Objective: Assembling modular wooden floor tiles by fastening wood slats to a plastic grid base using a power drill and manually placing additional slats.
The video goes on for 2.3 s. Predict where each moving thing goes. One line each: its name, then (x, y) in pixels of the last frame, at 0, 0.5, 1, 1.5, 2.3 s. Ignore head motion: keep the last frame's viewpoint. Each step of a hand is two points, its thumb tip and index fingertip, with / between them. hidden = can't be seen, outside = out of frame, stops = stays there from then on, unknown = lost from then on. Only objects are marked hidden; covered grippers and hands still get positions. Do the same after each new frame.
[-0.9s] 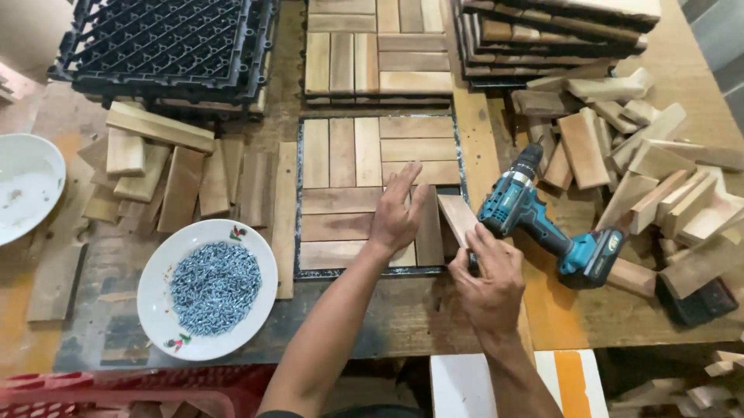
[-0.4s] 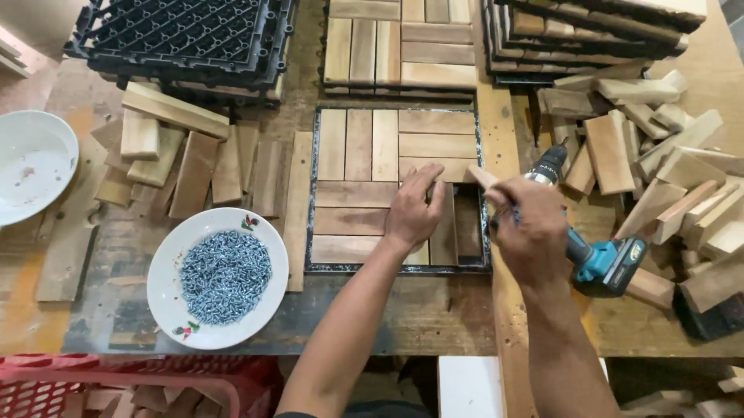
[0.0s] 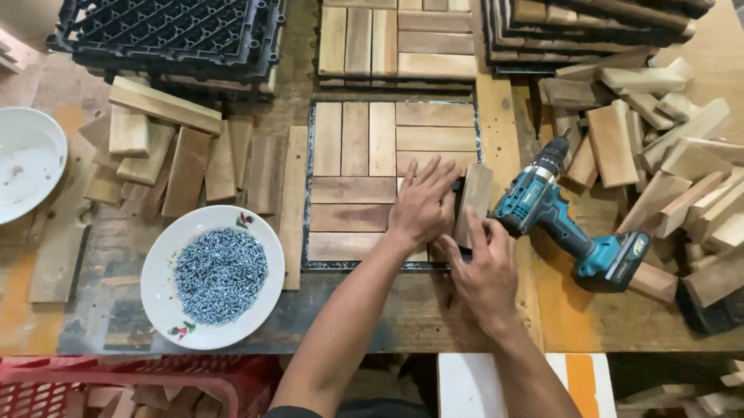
black plastic grid base: (163, 13) (163, 13) (163, 13) (163, 13) outside
left hand: (452, 191)/(462, 167) (462, 208)/(467, 180) (472, 227)/(454, 184) (329, 186)/(321, 176) (194, 28)/(198, 19)
right hand: (444, 237)/(471, 208) (455, 267)/(455, 233) (471, 243)/(487, 208) (402, 204)/(426, 163) (384, 173)/(403, 142)

